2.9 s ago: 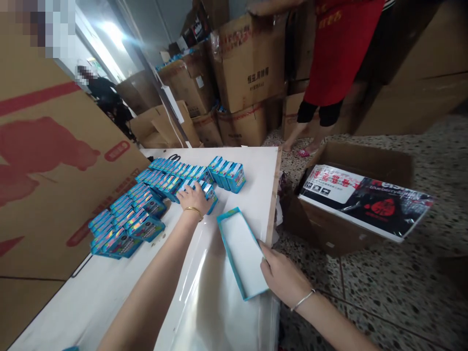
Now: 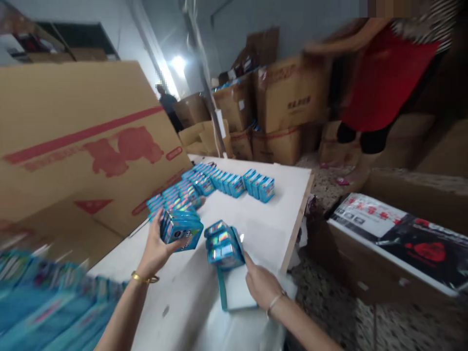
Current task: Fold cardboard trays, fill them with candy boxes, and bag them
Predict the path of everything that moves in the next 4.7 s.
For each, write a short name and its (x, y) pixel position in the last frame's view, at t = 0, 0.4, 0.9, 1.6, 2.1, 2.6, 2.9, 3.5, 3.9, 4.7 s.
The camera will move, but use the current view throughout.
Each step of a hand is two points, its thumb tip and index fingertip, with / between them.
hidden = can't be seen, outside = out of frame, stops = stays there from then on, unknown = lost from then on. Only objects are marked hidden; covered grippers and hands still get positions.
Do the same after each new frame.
blue cardboard tray: (234, 278) outside outside outside outside outside outside stops
bunch of blue candy boxes: (224, 246) (150, 350) outside (145, 346) (147, 336) (144, 341) outside stops
bunch of blue candy boxes: (181, 228) outside outside outside outside outside outside stops
clear plastic bag: (245, 312) (245, 312) (245, 312) (245, 312) (245, 312) (245, 312) (245, 312) (245, 312) (249, 324) (246, 342)
left hand: (188, 237)/(164, 211) outside outside outside outside outside outside outside outside (231, 326)/(228, 313)
right hand: (253, 276)/(245, 253) outside/(182, 342) outside outside outside outside outside (230, 331)/(223, 317) (225, 318)/(224, 303) (226, 292)/(222, 284)

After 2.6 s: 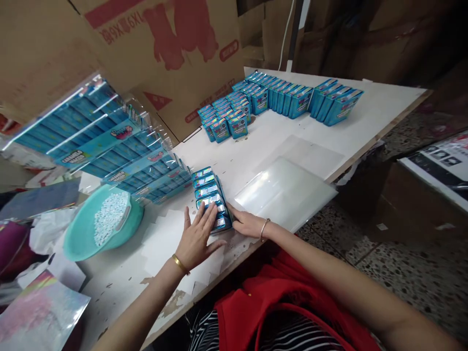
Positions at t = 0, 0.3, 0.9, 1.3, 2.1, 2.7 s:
clear plastic bag: (285, 195) (285, 195) (285, 195) (279, 193) (281, 194) (277, 200)
left hand: (222, 234)/(218, 206) (231, 232)/(215, 194) (272, 252)/(274, 242) (273, 235)/(275, 233) (274, 181)/(267, 180) (265, 196)/(264, 212)
right hand: (234, 222)/(226, 201) (231, 204)/(228, 191) (261, 195)/(256, 189) (260, 187)/(258, 182) (269, 168)/(263, 167) (290, 184)/(290, 194)

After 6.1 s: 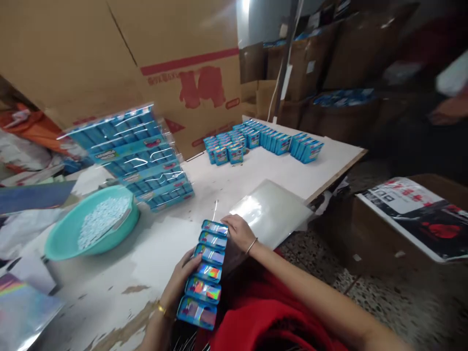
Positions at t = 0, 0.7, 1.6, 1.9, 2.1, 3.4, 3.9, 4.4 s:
blue cardboard tray: (205, 279) (196, 280) (196, 277) (199, 275) (200, 276) (179, 281) (189, 259) (190, 256)
bunch of blue candy boxes: (212, 244) (203, 248) (200, 247) (203, 249) (204, 248) (194, 279) (204, 247) (203, 245)
bunch of blue candy boxes: (202, 294) (192, 296) (191, 295) (194, 294) (195, 295) (160, 267) (170, 257) (170, 258)
clear plastic bag: (219, 234) (213, 225) (215, 224) (212, 230) (211, 237) (184, 272) (192, 249) (194, 248)
right hand: (221, 226)/(215, 229) (225, 227)/(226, 232) (222, 234)/(223, 240) (224, 243)/(230, 241) (227, 248)/(230, 253) (222, 269)/(228, 277) (221, 241)/(230, 253) (223, 240)/(233, 248)

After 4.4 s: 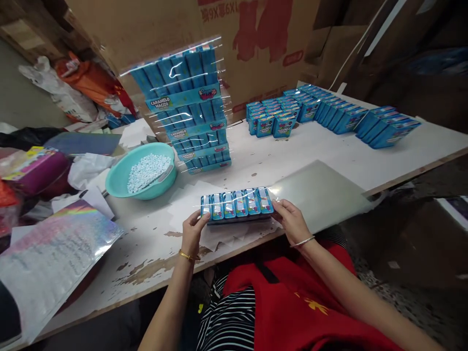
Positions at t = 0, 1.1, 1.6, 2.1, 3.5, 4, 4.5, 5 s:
blue cardboard tray: (237, 210) (199, 308) outside outside hidden hidden hidden hidden
bunch of blue candy boxes: (254, 202) (207, 280) outside outside hidden hidden hidden hidden
bunch of blue candy boxes: (218, 207) (169, 336) outside outside hidden hidden hidden hidden
clear plastic bag: (238, 204) (195, 299) outside outside hidden hidden hidden hidden
white and blue cardboard tray blank: (205, 207) hidden hidden hidden (226, 217) (229, 232) (227, 224) (230, 226)
left hand: (210, 214)/(211, 209) outside outside outside (233, 244)/(234, 252) (235, 293)/(234, 260) (222, 268)/(225, 265) (230, 260)/(231, 264)
right hand: (273, 202)/(279, 213) (221, 252)/(229, 249) outside outside (276, 244)/(268, 225) (267, 243)/(255, 242) stops

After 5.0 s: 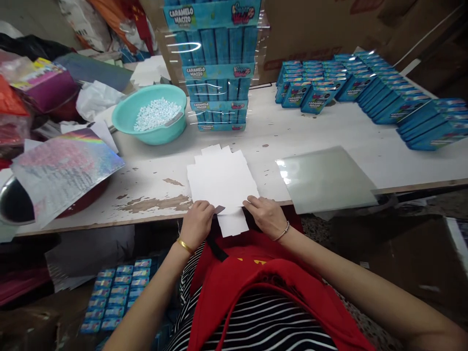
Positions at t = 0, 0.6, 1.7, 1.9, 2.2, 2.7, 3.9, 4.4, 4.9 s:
white and blue cardboard tray blank: (222, 185) (222, 182) (219, 178) (221, 177) (219, 173) (219, 173) (225, 200) stops
left hand: (215, 212)/(215, 216) (221, 211)/(225, 210) (219, 214)/(197, 192) (227, 221)/(207, 197) (225, 210)/(229, 195) (229, 208)/(231, 199) (221, 184)/(218, 183) (221, 182)/(224, 185) (217, 182)/(222, 184)
right hand: (252, 207)/(243, 205) (245, 212)/(230, 206) (238, 212)/(227, 201) (233, 209)/(226, 202) (233, 205)/(233, 209) (232, 205)/(231, 206) (243, 190)/(243, 187) (243, 185)/(240, 187) (242, 182)/(238, 184)

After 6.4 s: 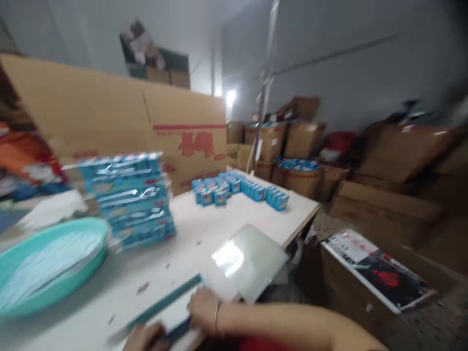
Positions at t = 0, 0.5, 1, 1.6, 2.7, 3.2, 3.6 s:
white and blue cardboard tray blank: (170, 314) (181, 323) (181, 325) (184, 325) (195, 311) (193, 295) (192, 296)
left hand: (168, 339)/(165, 339) outside/(173, 340) outside/(174, 344) (156, 333)/(169, 311) (196, 348)/outside (193, 345)/(190, 314) (203, 350)/(201, 339)
right hand: (190, 317)/(193, 302) (196, 343)/(203, 329) (196, 333)/(205, 330) outside/(180, 342) outside/(207, 348) (210, 332)/(202, 323) (207, 339)/(203, 332)

